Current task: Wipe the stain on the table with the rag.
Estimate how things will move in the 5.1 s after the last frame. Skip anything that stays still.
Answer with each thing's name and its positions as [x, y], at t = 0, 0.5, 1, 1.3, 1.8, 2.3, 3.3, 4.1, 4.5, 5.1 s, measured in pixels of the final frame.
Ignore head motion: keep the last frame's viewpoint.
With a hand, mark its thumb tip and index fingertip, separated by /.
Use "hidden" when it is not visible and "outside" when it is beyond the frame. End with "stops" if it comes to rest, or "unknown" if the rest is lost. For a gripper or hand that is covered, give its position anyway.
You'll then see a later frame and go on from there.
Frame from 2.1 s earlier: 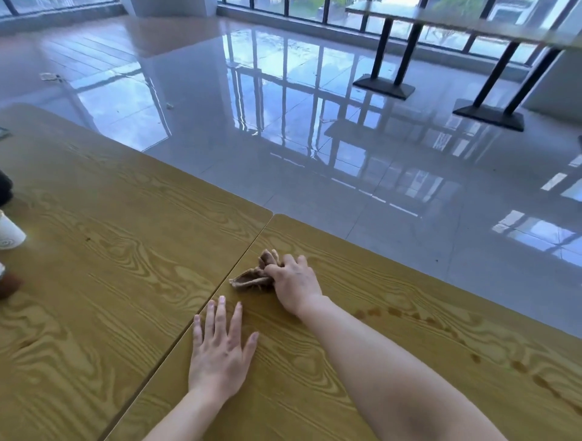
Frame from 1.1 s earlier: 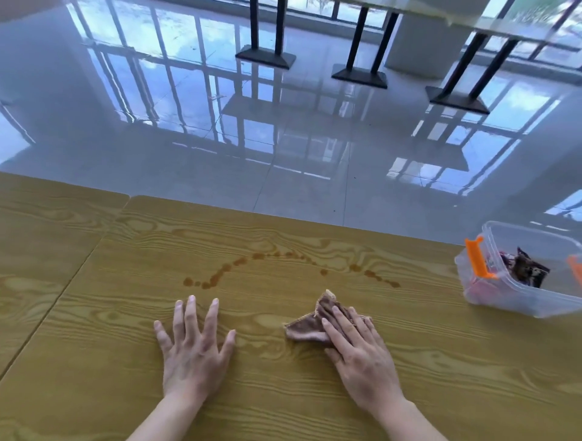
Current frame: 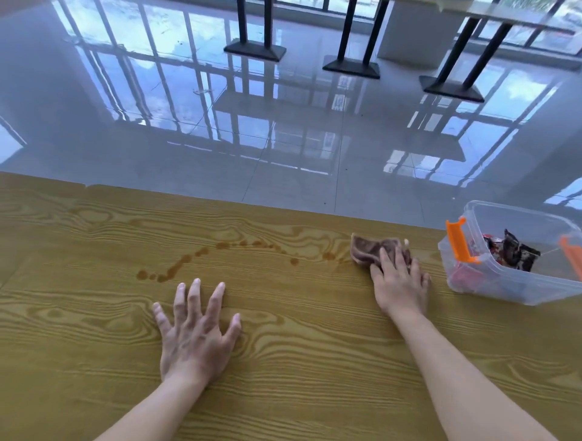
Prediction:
brown rag: [378, 252] [349, 241] [328, 250] [344, 250] [336, 243] [310, 277] [281, 298] [258, 255] [282, 254] [244, 287]
left hand: [237, 313]/[220, 282] [237, 315]/[220, 284] [237, 315]/[220, 284] [237, 313]/[220, 282] [236, 314]/[220, 282] [236, 314]/[219, 280] [234, 314]/[217, 277] [235, 316]/[218, 279] [152, 317]/[137, 287] [144, 316]/[118, 283]
right hand: [373, 263]/[382, 246] [338, 246]/[342, 227] [318, 266]/[318, 246] [341, 262]/[343, 244] [317, 252]/[325, 235] [299, 301]/[303, 274] [276, 323]/[280, 289] [251, 275]/[255, 249] [269, 276]/[275, 251] [247, 309]/[251, 276]

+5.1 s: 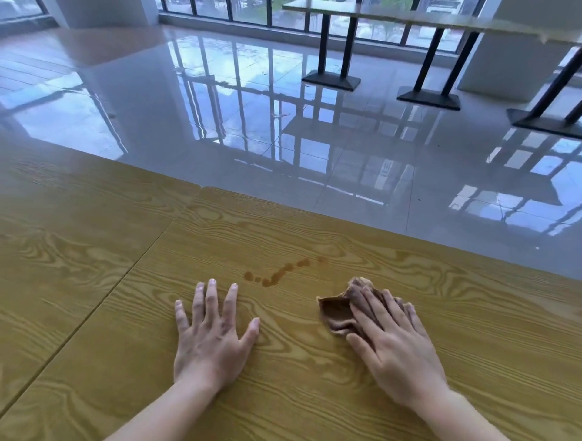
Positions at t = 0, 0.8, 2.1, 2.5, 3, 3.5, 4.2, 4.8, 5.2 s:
brown rag: [351, 307] [323, 294] [277, 260] [291, 250] [251, 265] [272, 300] [380, 301] [297, 279] [211, 293]
left hand: [255, 318]/[231, 280] [254, 317]/[231, 281] [244, 317]/[232, 285] [236, 316]/[231, 285] [223, 315]/[223, 295] [233, 317]/[234, 291] [221, 336]/[225, 302] [194, 331]/[193, 299] [199, 318]/[196, 282]
right hand: [354, 333]/[357, 297] [324, 321]/[326, 284] [266, 281]/[268, 255] [271, 266]/[279, 244] [244, 285]/[241, 263] [269, 324]/[261, 299] [387, 321]/[379, 295] [301, 295]/[295, 273] [227, 305]/[218, 265]

